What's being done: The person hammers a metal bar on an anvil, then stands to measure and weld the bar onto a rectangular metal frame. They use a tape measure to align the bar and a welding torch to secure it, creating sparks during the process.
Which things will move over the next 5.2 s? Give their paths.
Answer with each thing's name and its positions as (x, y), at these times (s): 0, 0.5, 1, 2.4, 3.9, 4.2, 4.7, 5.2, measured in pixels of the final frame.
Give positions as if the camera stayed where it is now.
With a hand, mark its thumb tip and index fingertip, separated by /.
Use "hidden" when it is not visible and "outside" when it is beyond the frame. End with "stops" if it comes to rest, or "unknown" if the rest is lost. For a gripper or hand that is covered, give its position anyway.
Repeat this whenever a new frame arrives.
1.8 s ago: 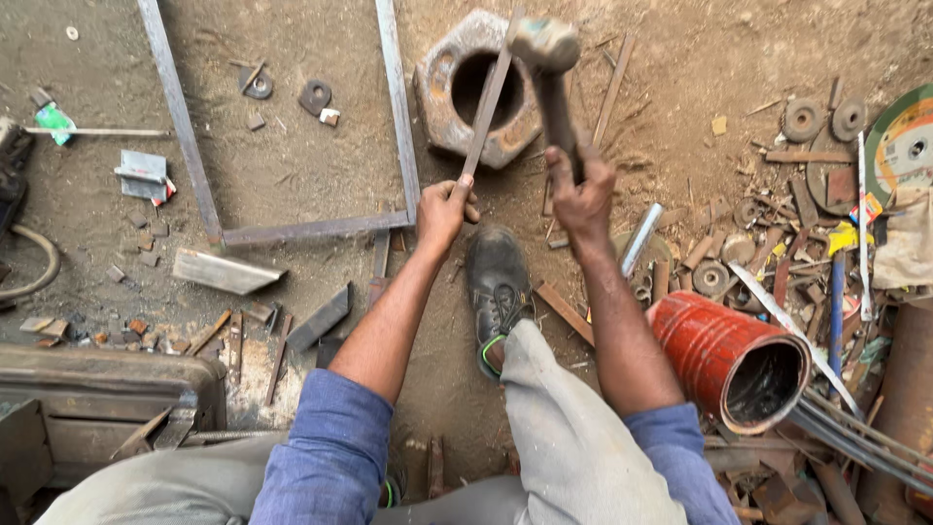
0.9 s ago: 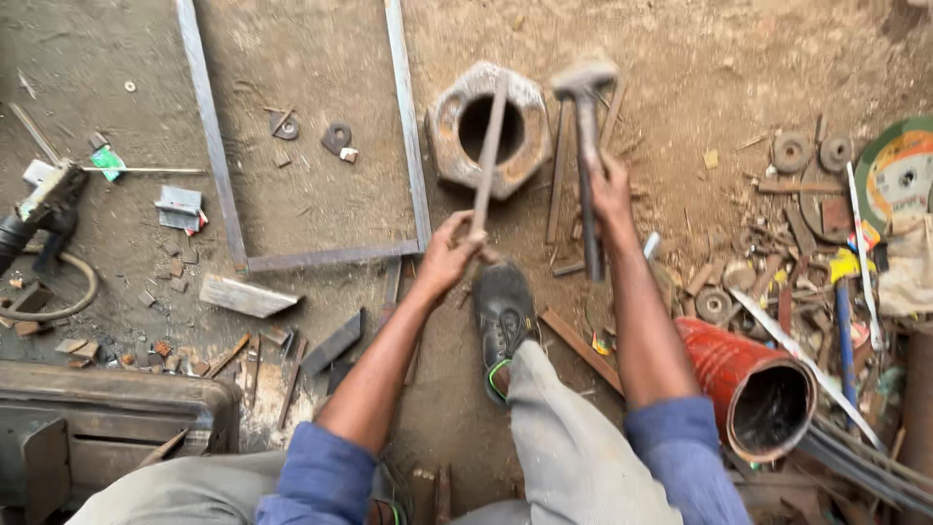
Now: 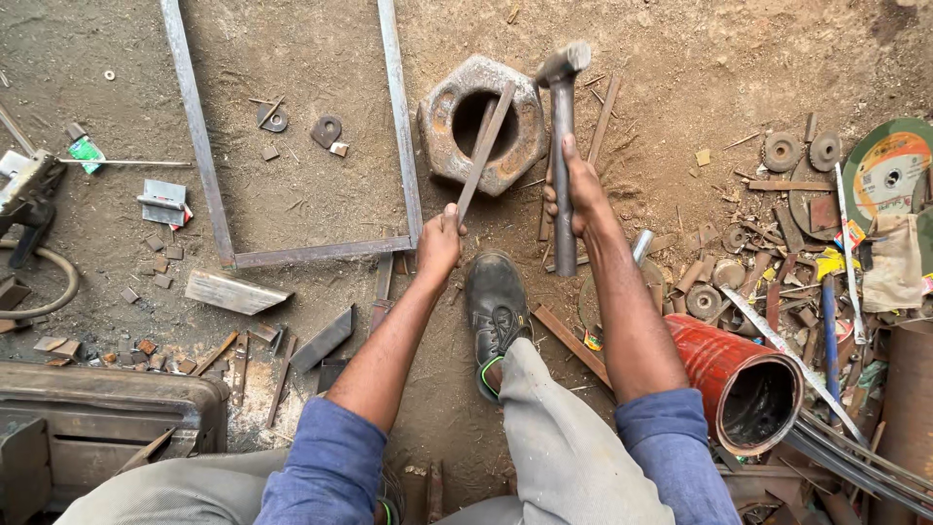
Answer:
steel hammer: (563, 139) (551, 178) (566, 176) (569, 112) (645, 162) (645, 162) (627, 151) (635, 148)
gray-brown flat metal bar: (485, 153) (526, 122) (519, 100) (493, 152) (347, 96) stops
rusty orange flat metal bar: (599, 139) (599, 139) (599, 139) (599, 139) (620, 101) (543, 106) outside outside
left hand: (452, 205)/(461, 234) (520, 158)/(547, 172) (508, 177)/(524, 183) (462, 219)/(462, 231) (495, 179)/(493, 171) (475, 198)/(478, 210) (540, 120)/(561, 131) (540, 106)/(560, 125)
right hand: (571, 138)/(551, 170) (548, 198)/(533, 205) (578, 194)/(550, 214) (569, 129)/(570, 164) (524, 189)/(522, 185) (568, 181)/(563, 187) (605, 198)/(634, 175) (613, 192)/(632, 176)

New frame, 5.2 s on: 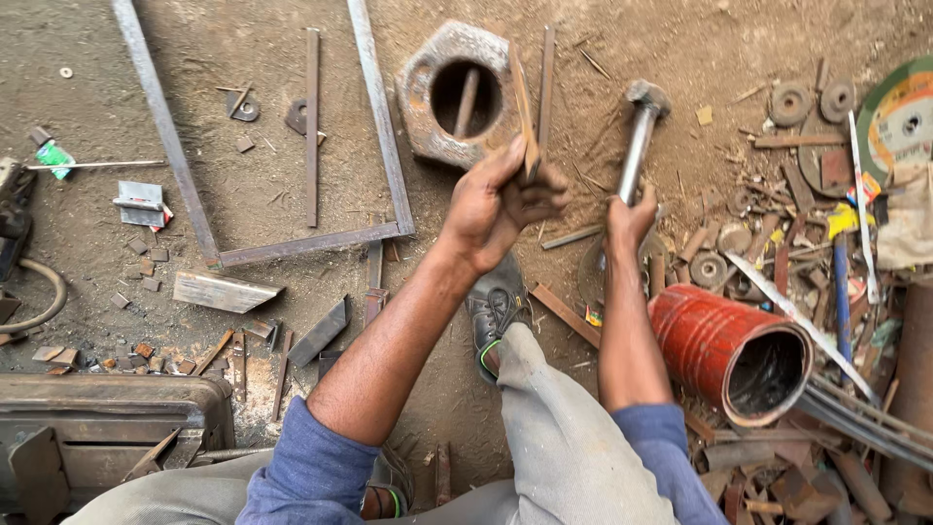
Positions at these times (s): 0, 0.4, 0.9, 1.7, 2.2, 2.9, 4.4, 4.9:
steel hammer: (637, 153) (596, 170) (534, 154) (597, 69) (552, 140) (683, 41) (581, 113) (544, 138)
rusty orange flat metal bar: (523, 114) (506, 104) (495, 108) (484, 127) (497, 92) (467, 126) (473, 121) (473, 121)
left hand: (511, 141)/(533, 161) (480, 175)/(476, 212) (478, 181)/(489, 206) (467, 201)/(476, 226) (489, 185)/(495, 155) (452, 206)/(458, 222) (473, 179)/(480, 196) (471, 186)/(477, 201)
right hand: (615, 199)/(637, 181) (590, 217)/(576, 214) (543, 189)/(556, 183) (574, 102)/(573, 109) (558, 153)/(553, 172) (630, 122)/(605, 101) (576, 175)/(563, 171) (538, 179)/(545, 180)

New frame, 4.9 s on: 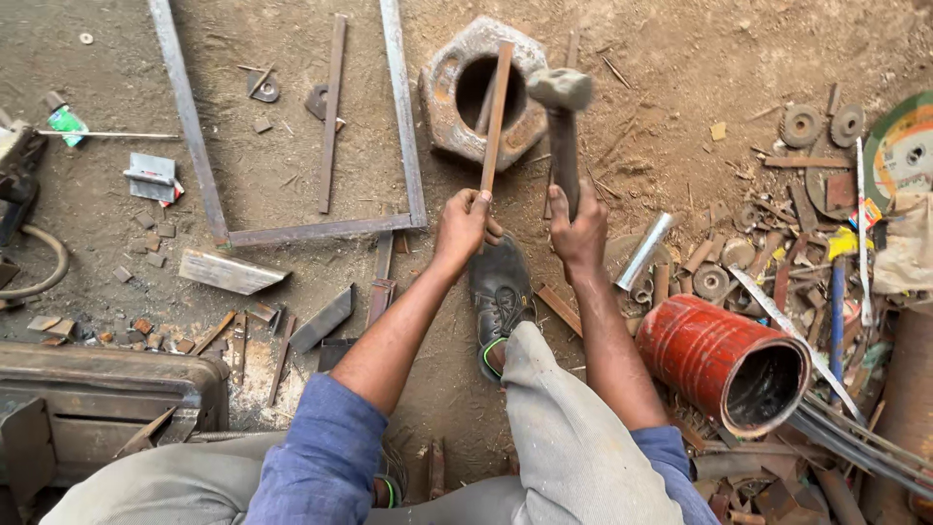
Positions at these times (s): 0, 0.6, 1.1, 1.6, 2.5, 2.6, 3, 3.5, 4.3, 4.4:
steel hammer: (563, 149) (544, 159) (545, 124) (570, 154) (594, 116) (621, 143) (623, 179) (592, 173) (607, 177) (606, 179)
rusty orange flat metal bar: (494, 128) (521, 86) (519, 87) (487, 128) (488, 117) (470, 103) (366, 72) (399, 90) stops
brown flat metal bar: (563, 117) (563, 117) (563, 117) (563, 117) (563, 117) (563, 117) (563, 117) (578, 100) (582, 131) (642, 121)
left hand: (486, 192)/(490, 207) (519, 139)/(550, 156) (511, 124)/(577, 135) (480, 180)/(487, 198) (470, 168)/(475, 189) (458, 156)/(465, 177) (363, 119)/(334, 110) (452, 156)/(437, 141) (490, 191)/(500, 205) (507, 183)/(525, 198)
right hand: (554, 189)/(560, 190) (542, 221)/(548, 208) (547, 223)/(548, 210) (562, 207)/(557, 201) (586, 146)/(585, 138) (611, 174)/(607, 172) (604, 194)/(626, 187) (533, 171)/(535, 157) (598, 181)/(596, 179) (606, 187)/(610, 182)

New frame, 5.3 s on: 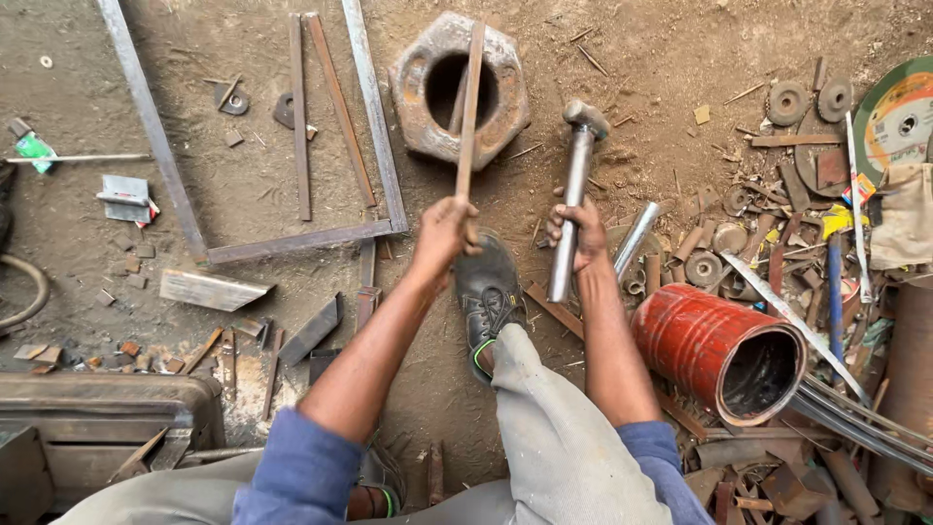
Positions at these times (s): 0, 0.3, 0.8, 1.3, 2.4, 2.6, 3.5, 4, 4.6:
steel hammer: (574, 182) (608, 153) (562, 113) (603, 42) (568, 100) (751, 26) (527, 138) (531, 134) (582, 115)
brown flat metal bar: (469, 120) (465, 95) (457, 96) (457, 106) (447, 89) (448, 107) (441, 29) (446, 33) (462, 67)
left hand: (463, 198)/(477, 212) (462, 159)/(471, 183) (456, 176)/(463, 203) (454, 193)/(461, 217) (441, 174)/(448, 194) (436, 189)/(443, 210) (469, 116)/(499, 127) (469, 112)/(498, 134) (457, 146)/(473, 181)
right hand: (557, 207)/(556, 191) (585, 203)/(589, 185) (561, 161)/(561, 127) (592, 99)/(593, 60) (570, 143)/(570, 115) (652, 106)/(678, 45) (520, 166)/(527, 148) (528, 171)/(533, 150) (566, 178)/(576, 140)

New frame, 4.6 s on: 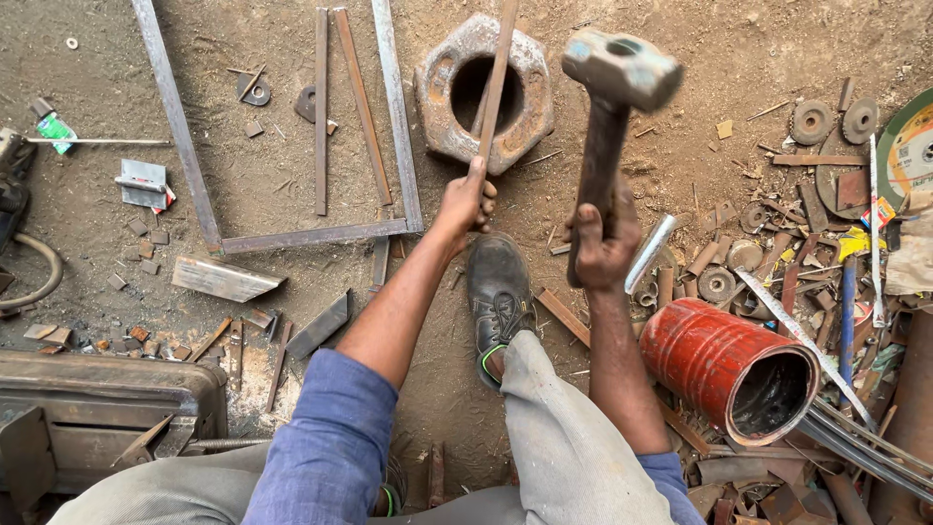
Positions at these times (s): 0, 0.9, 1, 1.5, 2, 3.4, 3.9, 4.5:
steel hammer: (605, 139) (550, 93) (547, 102) (547, 146) (556, 156) (599, 96) (589, 179) (596, 200)
gray-brown flat metal bar: (321, 112) (321, 112) (321, 112) (321, 112) (321, 112) (321, 112) (321, 112) (296, 55)
brown flat metal bar: (494, 90) (474, 135) (471, 132) (512, 96) (500, 128) (501, 96) (314, 45) (343, 56)
left hand: (476, 158)/(490, 193) (453, 214)/(458, 245) (454, 214)/(461, 240) (510, 136)/(536, 157) (492, 172)/(514, 188) (481, 174)/(487, 191) (369, 135)/(325, 126) (387, 151)/(334, 116)
right hand: (589, 204)/(600, 167) (552, 147)/(571, 115) (552, 156)/(567, 131) (543, 188)/(558, 159) (561, 189)/(549, 203) (592, 136)/(591, 151) (589, 208)/(619, 184) (470, 248)/(490, 193)

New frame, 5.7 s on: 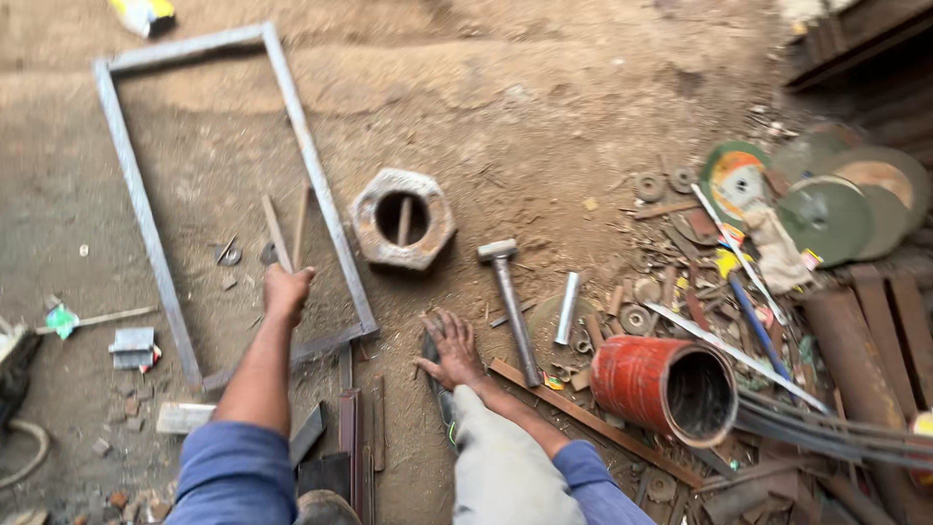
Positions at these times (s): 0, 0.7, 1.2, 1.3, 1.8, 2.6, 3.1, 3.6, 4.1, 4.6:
gray-brown flat metal bar: (278, 241) outside hidden hidden hidden hidden outside outside hidden hidden
rusty orange flat metal bar: (300, 238) hidden hidden hidden hidden hidden outside outside hidden hidden
brown flat metal bar: (284, 251) outside hidden hidden hidden hidden outside outside outside outside
left hand: (312, 271)/(297, 276) (35, 119)/(53, 143) outside outside/(6, 159) outside outside outside outside outside outside
right hand: (416, 365)/(425, 315) (317, 298)/(320, 279) outside outside outside outside outside outside outside outside

